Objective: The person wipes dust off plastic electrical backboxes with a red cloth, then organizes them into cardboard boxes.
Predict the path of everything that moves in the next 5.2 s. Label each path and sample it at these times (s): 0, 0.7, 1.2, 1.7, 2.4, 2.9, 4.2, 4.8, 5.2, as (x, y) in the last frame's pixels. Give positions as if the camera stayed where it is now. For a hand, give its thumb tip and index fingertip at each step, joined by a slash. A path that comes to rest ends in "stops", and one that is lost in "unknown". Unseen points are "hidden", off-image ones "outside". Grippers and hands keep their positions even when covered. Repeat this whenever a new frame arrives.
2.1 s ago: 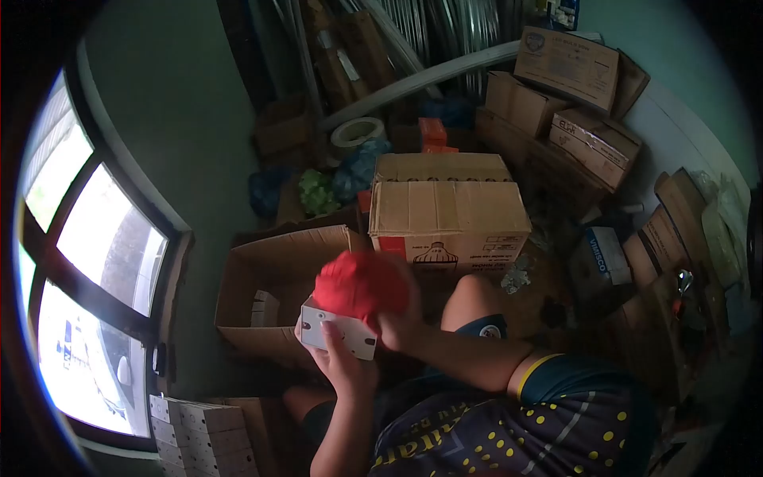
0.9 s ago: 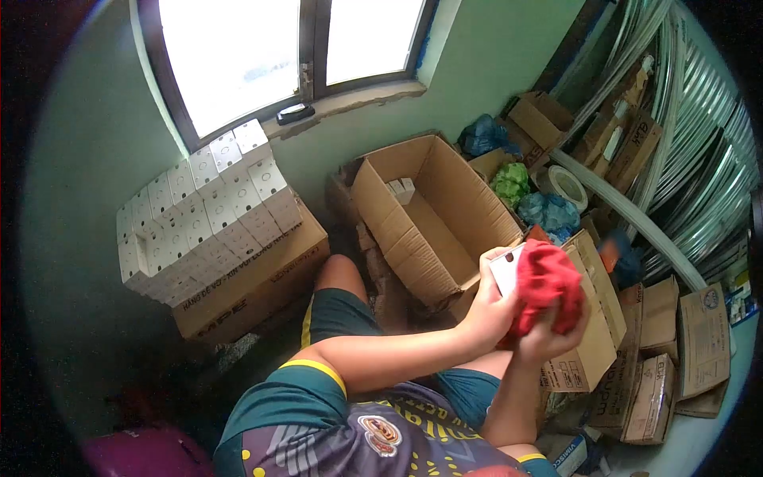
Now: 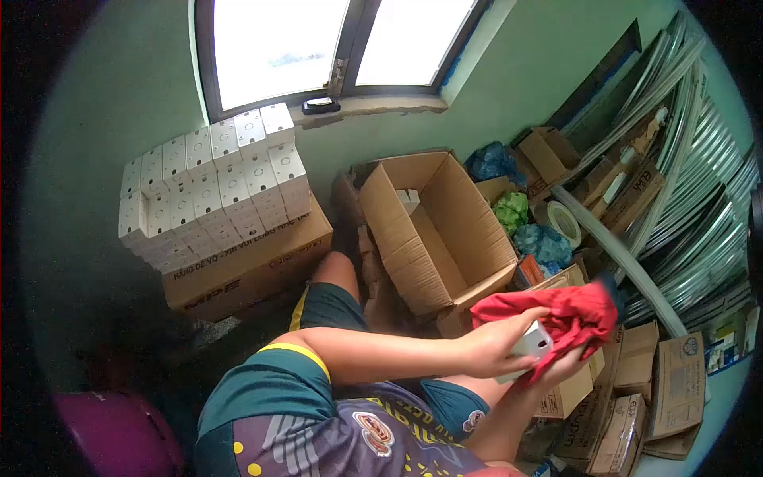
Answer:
red cloth: (566, 315) (530, 322) (552, 318) (539, 315) (515, 292) (502, 294) (479, 316) (480, 285) (572, 321)
white plastic electrical backbox: (528, 348) (495, 333) (518, 305) (516, 286) (503, 268) hidden (496, 270) (290, 195) (170, 191)
left hand: (534, 362)/(545, 307) (521, 331)/(526, 296) (497, 299)/(502, 277) (507, 265)/(514, 270) (508, 259)/(512, 235) (504, 253)/(503, 222) (489, 296)/(514, 244) (289, 237)/(294, 145) (174, 217)/(170, 155)
right hand: (588, 334)/(585, 315) (509, 334)/(536, 305) (546, 321)/(550, 300) (520, 318)/(548, 291) (493, 308)/(528, 292) (485, 304)/(529, 284) (501, 287)/(511, 264) (525, 266)/(523, 256) (597, 303)/(606, 307)

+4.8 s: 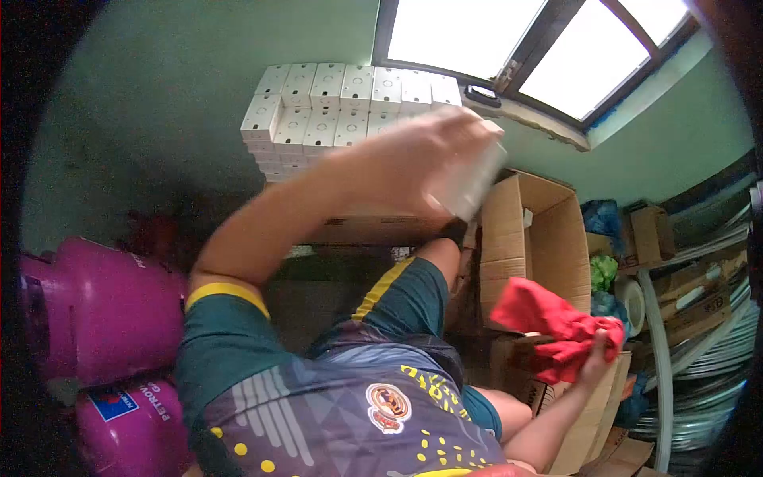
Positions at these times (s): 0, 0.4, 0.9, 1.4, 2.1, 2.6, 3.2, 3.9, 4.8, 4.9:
red cloth: (560, 330) (602, 401) (595, 405) (596, 406) (597, 405) (596, 407) (594, 404) (604, 383) stops
white plastic electrical backbox: (473, 176) (321, 110) (303, 110) (301, 118) (298, 118) (298, 117) stops
white plastic electrical backbox: hidden hidden hidden hidden hidden hidden hidden (527, 231) (596, 263) (597, 273)
left hand: (450, 213)/(496, 134) (318, 136)/(336, 76) (300, 132)/(324, 85) (294, 138)/(321, 93) (293, 138)/(316, 94) (294, 137)/(317, 96) (317, 132)/(335, 83) (542, 240)/(547, 227) (586, 264)/(596, 242) (585, 276)/(597, 252)
right hand: (604, 332)/(605, 323) (630, 397)/(633, 404) (611, 407)/(610, 419) (609, 407)/(610, 421) (609, 407)/(608, 422) (609, 408)/(611, 421) (605, 404)/(610, 416) (604, 384)/(620, 387) (609, 384)/(622, 386) (611, 384)/(617, 379)

